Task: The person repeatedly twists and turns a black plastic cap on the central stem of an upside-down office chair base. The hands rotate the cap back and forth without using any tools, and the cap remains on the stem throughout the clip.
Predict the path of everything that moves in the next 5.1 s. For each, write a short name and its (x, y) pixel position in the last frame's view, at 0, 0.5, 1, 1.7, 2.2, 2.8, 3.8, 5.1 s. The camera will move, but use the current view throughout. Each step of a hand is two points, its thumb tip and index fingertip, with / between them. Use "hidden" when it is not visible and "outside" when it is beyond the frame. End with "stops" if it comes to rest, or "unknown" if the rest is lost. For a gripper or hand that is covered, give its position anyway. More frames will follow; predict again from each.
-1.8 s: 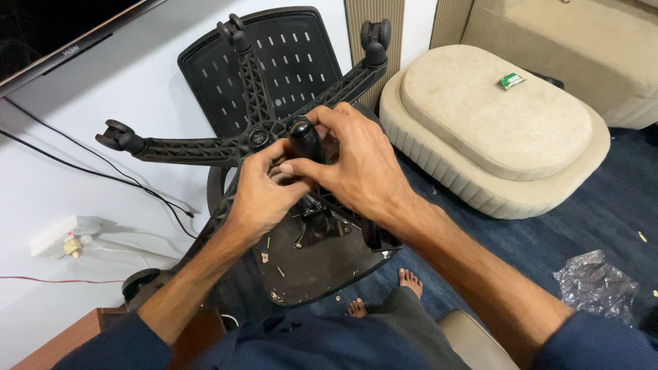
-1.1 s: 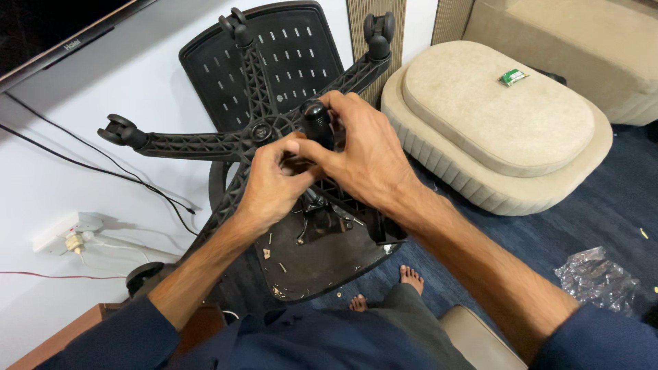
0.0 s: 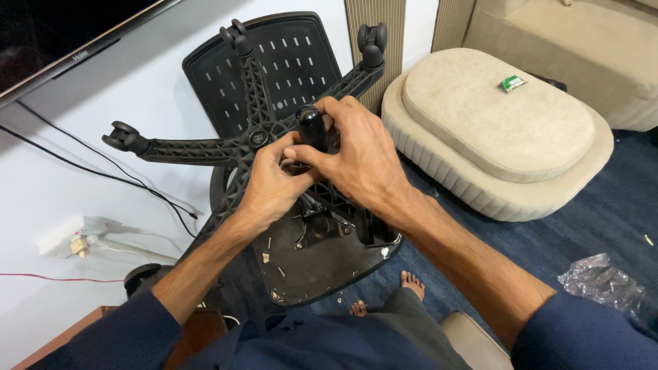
black ribbed-handle screwdriver: (314, 134) (313, 134) (307, 135) (304, 125) (304, 125) (299, 117) (301, 126) (302, 130)
left hand: (324, 170)/(320, 149) (326, 176)/(323, 150) (320, 178)/(318, 144) (316, 164)/(316, 140) (319, 167)/(317, 144) (314, 163)/(319, 146) (315, 165)/(312, 164) (310, 166)/(312, 156)
right hand: (294, 155)/(317, 122) (291, 156)/(313, 109) (296, 154)/(308, 111) (288, 141)/(308, 101) (287, 136)/(304, 92) (295, 133)/(306, 95) (283, 145)/(299, 108) (280, 146)/(293, 109)

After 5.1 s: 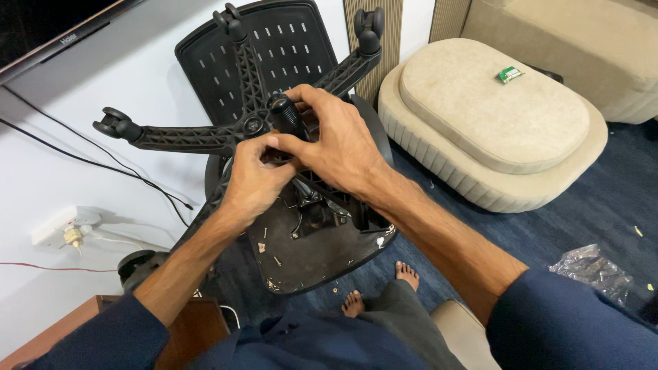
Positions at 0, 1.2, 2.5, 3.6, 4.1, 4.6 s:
black ribbed-handle screwdriver: (291, 121) (299, 126) (300, 117) (301, 101) (302, 120) (298, 115)
left hand: (300, 158)/(302, 149) (311, 156)/(307, 146) (307, 159)/(310, 138) (314, 147)/(316, 130) (315, 163)/(311, 137) (313, 162)/(311, 149)
right hand: (267, 138)/(281, 99) (274, 142)/(294, 99) (289, 133)/(285, 85) (289, 121)/(301, 66) (288, 143)/(299, 90) (281, 126)/(295, 79)

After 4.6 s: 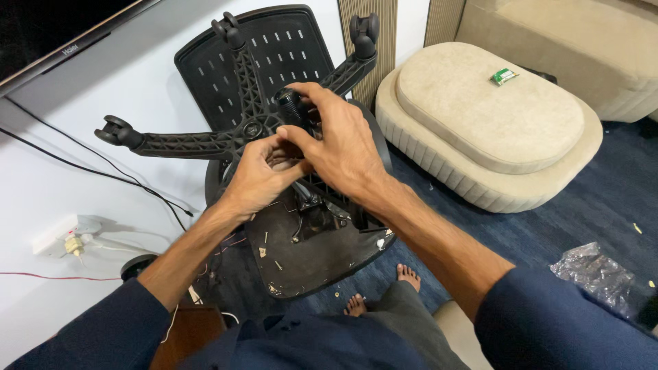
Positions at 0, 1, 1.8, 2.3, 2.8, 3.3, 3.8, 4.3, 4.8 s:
black ribbed-handle screwdriver: (295, 116) (290, 119) (283, 125) (271, 133) (270, 135) (273, 131) (289, 132) (296, 133) (277, 136)
left hand: (311, 162)/(309, 149) (303, 154)/(306, 146) (296, 158)/(296, 150) (296, 162)/(292, 156) (297, 169)/(290, 159) (305, 164)/(295, 157) (319, 165)/(304, 145) (320, 164)/(316, 154) (309, 169)/(306, 164)
right hand: (279, 126)/(291, 81) (276, 127)/(292, 96) (277, 138)/(278, 97) (268, 141)/(258, 108) (262, 152)/(261, 142) (275, 153)/(268, 145) (294, 151)/(275, 117) (300, 149)/(269, 110) (271, 157)/(268, 141)

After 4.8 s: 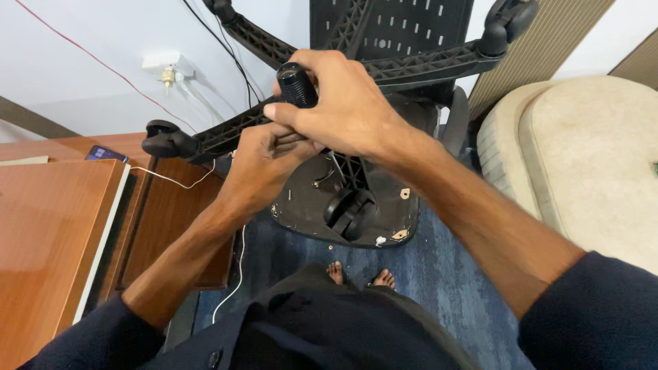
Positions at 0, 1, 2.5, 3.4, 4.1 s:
black ribbed-handle screwdriver: (301, 92) (290, 100) (277, 104) (274, 108) (287, 107)
left hand: (318, 144)/(323, 136) (316, 139)/(312, 91) (299, 145)/(294, 130) (305, 143)/(298, 133) (306, 144)/(298, 118)
right hand: (272, 112)/(287, 93) (279, 128)/(291, 80) (256, 126)/(273, 88) (265, 129)/(263, 102) (273, 131)/(279, 82)

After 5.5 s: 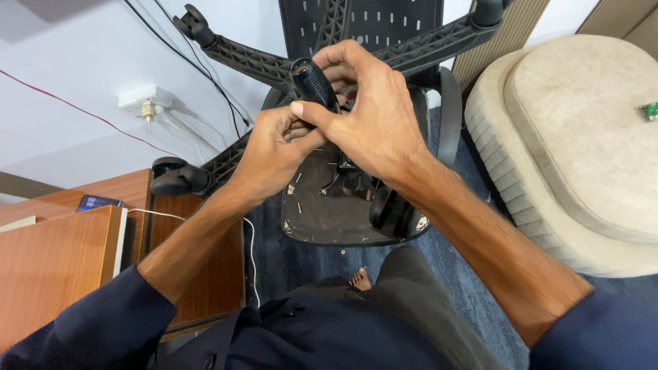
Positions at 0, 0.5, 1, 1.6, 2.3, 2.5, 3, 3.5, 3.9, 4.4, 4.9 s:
left hand: (328, 130)/(333, 128) (329, 127)/(334, 125) (336, 128)/(320, 125) (342, 132)/(335, 114) (333, 127)/(332, 112) (325, 126)/(327, 115) (330, 136)/(330, 109) (342, 131)/(338, 103) (335, 129)/(334, 112) (329, 130)/(322, 125) (336, 138)/(328, 115)
right hand: (298, 108)/(317, 62) (303, 104)/(324, 59) (299, 106)/(321, 56) (304, 104)/(321, 50) (290, 101)/(313, 54) (286, 92)/(315, 48) (287, 113)/(305, 70) (313, 118)/(318, 60) (317, 103)/(312, 48) (305, 104)/(309, 59) (302, 125)/(318, 85)

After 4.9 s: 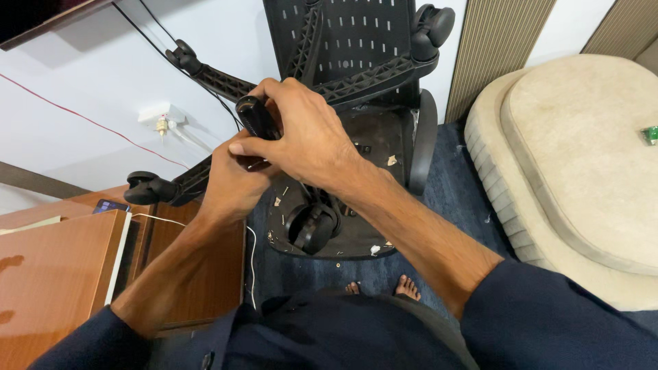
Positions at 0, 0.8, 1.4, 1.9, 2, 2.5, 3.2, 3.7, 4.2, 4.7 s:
black ribbed-handle screwdriver: (262, 123) (270, 94) (274, 81) (271, 84) (266, 90) (262, 124) (269, 123) (277, 123) (274, 119) (274, 118)
black five-legged chair base with casters: (288, 107) (279, 121) (280, 113) (278, 113) stops
left hand: (286, 161)/(281, 139) (313, 218)/(304, 195) (229, 218)/(239, 179) (226, 165)/(215, 133) (244, 153)/(243, 131) (287, 157)/(280, 141) (290, 158)/(288, 153) (302, 165)/(292, 153) (298, 163)/(288, 148) (300, 162)/(296, 137)
right hand: (237, 150)/(258, 115) (248, 109)/(261, 65) (255, 96)/(267, 50) (259, 100)/(271, 53) (248, 104)/(260, 55) (238, 138)/(260, 93) (249, 142)/(268, 101) (253, 144)/(270, 111) (261, 142)/(277, 99) (260, 135)/(265, 94)

